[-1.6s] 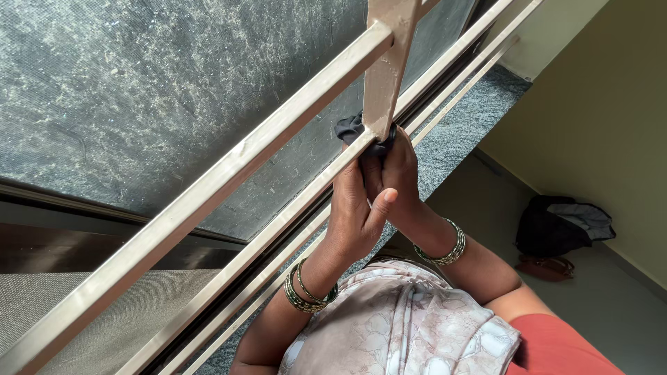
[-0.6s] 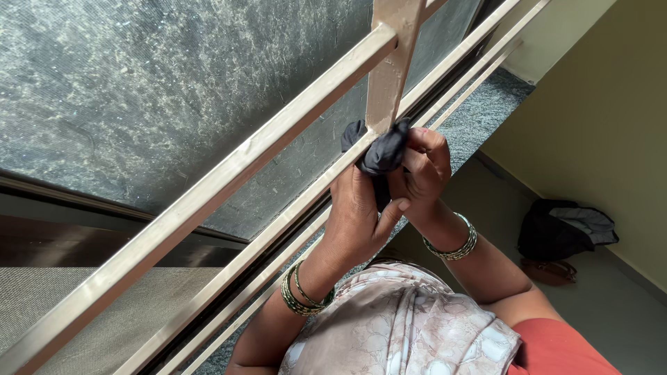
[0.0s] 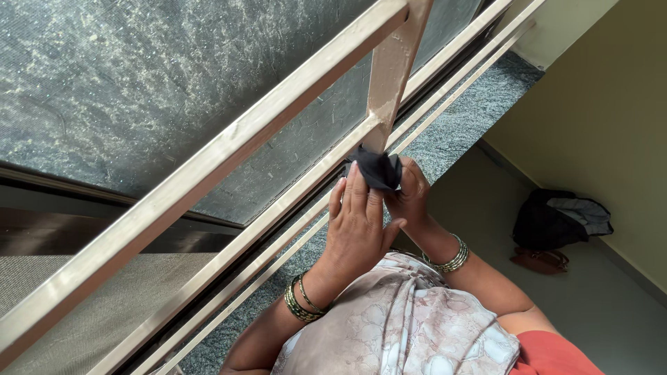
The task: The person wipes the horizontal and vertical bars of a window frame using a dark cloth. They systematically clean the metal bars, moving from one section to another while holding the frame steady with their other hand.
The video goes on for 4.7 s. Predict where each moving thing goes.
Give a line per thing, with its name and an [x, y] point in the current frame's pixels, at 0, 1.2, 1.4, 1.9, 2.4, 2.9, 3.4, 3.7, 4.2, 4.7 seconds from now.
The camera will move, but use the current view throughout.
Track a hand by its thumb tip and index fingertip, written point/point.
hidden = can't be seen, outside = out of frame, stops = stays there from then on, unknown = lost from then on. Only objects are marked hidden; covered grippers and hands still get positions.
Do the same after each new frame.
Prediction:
dark cloth: [377, 170] [363, 191] [364, 182] [365, 188] [362, 184] [356, 192] [359, 185] [363, 198] [361, 187] [357, 200]
left hand: [404, 221]/[376, 172] [388, 227]/[358, 190] [382, 213]/[363, 180] [379, 217]/[360, 200] [382, 219]/[361, 194] [376, 221]/[355, 197] [378, 216]/[356, 183] [384, 233]/[364, 199] [388, 224]/[376, 197] [371, 231]/[363, 204]
right hand: [378, 175]/[388, 166] [367, 191]/[371, 182] [363, 183]/[366, 168] [361, 189]/[364, 176] [362, 185]/[366, 169] [362, 190]/[364, 182] [361, 184]/[362, 169] [369, 202]/[372, 187] [379, 178]/[376, 171] [371, 198]/[370, 196]

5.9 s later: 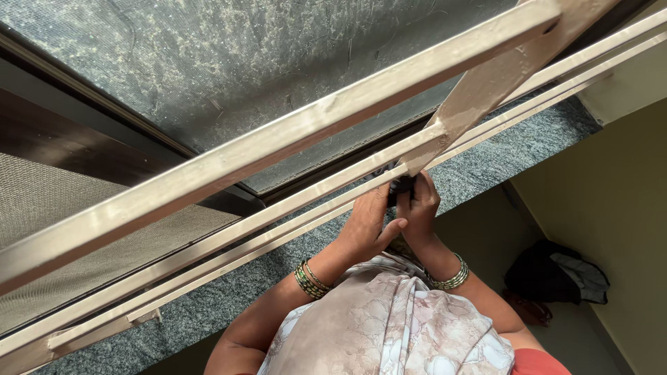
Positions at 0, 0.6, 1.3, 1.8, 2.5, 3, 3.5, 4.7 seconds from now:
dark cloth: [400, 184] [385, 205] [280, 243] [281, 246] [225, 273] [222, 280] [136, 314] [92, 317]
left hand: [406, 223]/[389, 173] [373, 228]/[373, 217] [283, 258]/[258, 236] [277, 263]/[268, 241] [222, 294]/[212, 277] [221, 303]/[211, 282] [139, 329]/[110, 315] [94, 334]/[65, 316]
right hand: [404, 182]/[407, 172] [384, 214]/[392, 202] [289, 250]/[285, 234] [291, 246]/[298, 247] [241, 277]/[239, 262] [222, 301]/[244, 268] [128, 345]/[145, 302] [84, 343]/[97, 305]

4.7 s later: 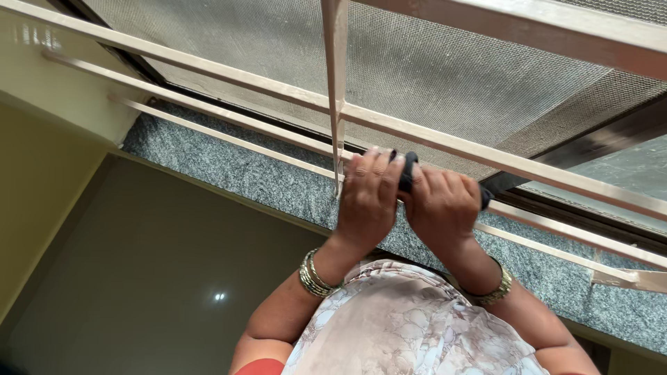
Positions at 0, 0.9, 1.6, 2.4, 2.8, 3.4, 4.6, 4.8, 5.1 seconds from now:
dark cloth: [411, 171] [354, 147] [451, 185] [435, 162] [471, 183] [416, 164] [495, 180] [531, 196] [601, 214]
left hand: [396, 183]/[399, 157] [373, 207]/[361, 165] [457, 258]/[445, 189] [450, 224]/[426, 158] [474, 242]/[461, 172] [432, 230]/[413, 172] [503, 252]/[488, 192] [536, 271]/[529, 208] [588, 289]/[600, 224]
right hand: [400, 185]/[415, 165] [346, 162]/[358, 150] [448, 191]/[462, 182] [421, 173]/[437, 162] [457, 194]/[471, 183] [419, 181]/[425, 159] [493, 200]/[502, 181] [530, 214]/[538, 198] [592, 227]/[602, 217]

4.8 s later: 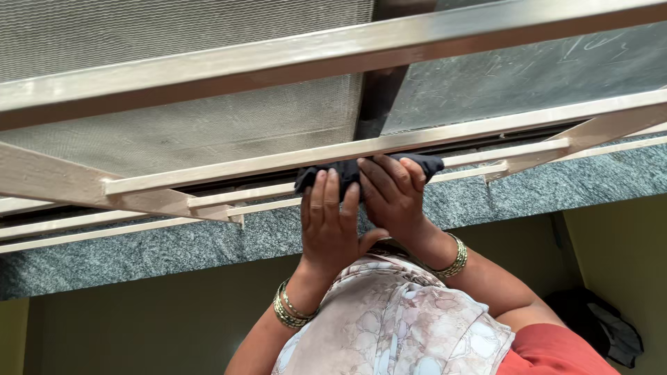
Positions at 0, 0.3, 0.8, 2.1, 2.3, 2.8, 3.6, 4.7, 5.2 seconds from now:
dark cloth: [352, 173] [412, 154] [341, 162] [659, 152] outside [661, 77] [655, 105] outside outside
left hand: [389, 234]/[353, 185] [435, 221]/[412, 165] [379, 225]/[340, 178] [642, 257]/[666, 205] outside outside outside/[664, 118] outside outside
right hand: [364, 186]/[362, 169] [415, 167]/[417, 154] [351, 178]/[344, 161] [653, 185]/outside outside [663, 92]/outside outside outside outside

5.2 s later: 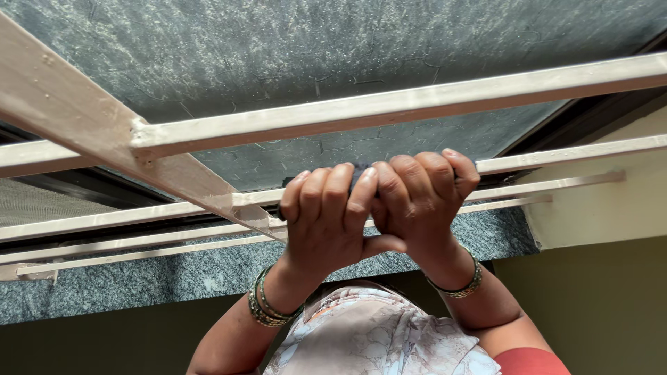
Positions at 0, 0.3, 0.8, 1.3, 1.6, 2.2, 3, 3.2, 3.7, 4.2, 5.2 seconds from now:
dark cloth: [361, 172] [430, 155] [386, 178] [460, 165] [499, 152] [429, 164] [489, 145] [522, 139] [538, 122] [461, 132] [428, 147]
left hand: [407, 246]/[370, 174] [463, 226]/[441, 151] [389, 215]/[382, 181] [441, 201]/[456, 167] [481, 187]/[505, 153] [426, 193]/[437, 169] [473, 178]/[490, 152] [502, 174]/[524, 146] [536, 142]/[564, 106] [451, 151]/[460, 119] [421, 173]/[429, 152]
right hand: [371, 178]/[380, 171] [437, 156]/[446, 148] [395, 188]/[407, 171] [466, 184]/[468, 162] [513, 163]/[516, 149] [435, 181]/[440, 159] [496, 160]/[499, 138] [528, 159]/[532, 134] [560, 119]/[571, 140] [462, 134]/[471, 143] [437, 165]/[448, 149]

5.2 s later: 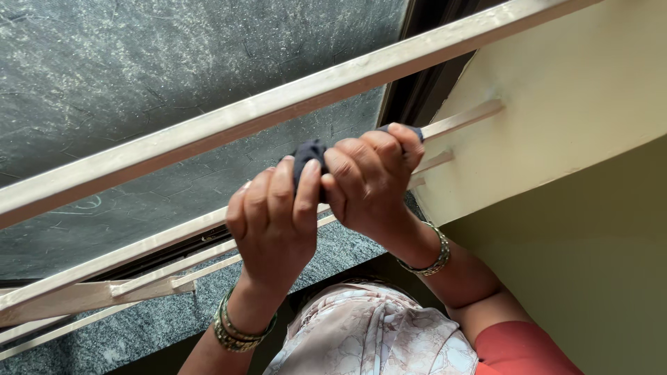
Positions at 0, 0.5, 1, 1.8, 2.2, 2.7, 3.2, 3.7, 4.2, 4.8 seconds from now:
dark cloth: [311, 156] [366, 142] [371, 145] [385, 148] [300, 203] [274, 218] [302, 220] [211, 266] [284, 231] [117, 297]
left hand: [313, 182]/[310, 161] [353, 180]/[363, 152] [368, 173]/[368, 159] [376, 181]/[378, 161] [291, 233]/[284, 212] [276, 239]/[267, 214] [297, 245]/[285, 216] [205, 279]/[188, 257] [279, 267]/[270, 239] [149, 330]/[129, 313]
right hand: [323, 171]/[331, 153] [383, 153]/[389, 143] [377, 160]/[389, 134] [398, 155]/[409, 143] [318, 205]/[317, 192] [288, 242]/[285, 209] [313, 230]/[315, 207] [215, 274]/[217, 246] [323, 246]/[321, 220] [142, 302]/[118, 294]

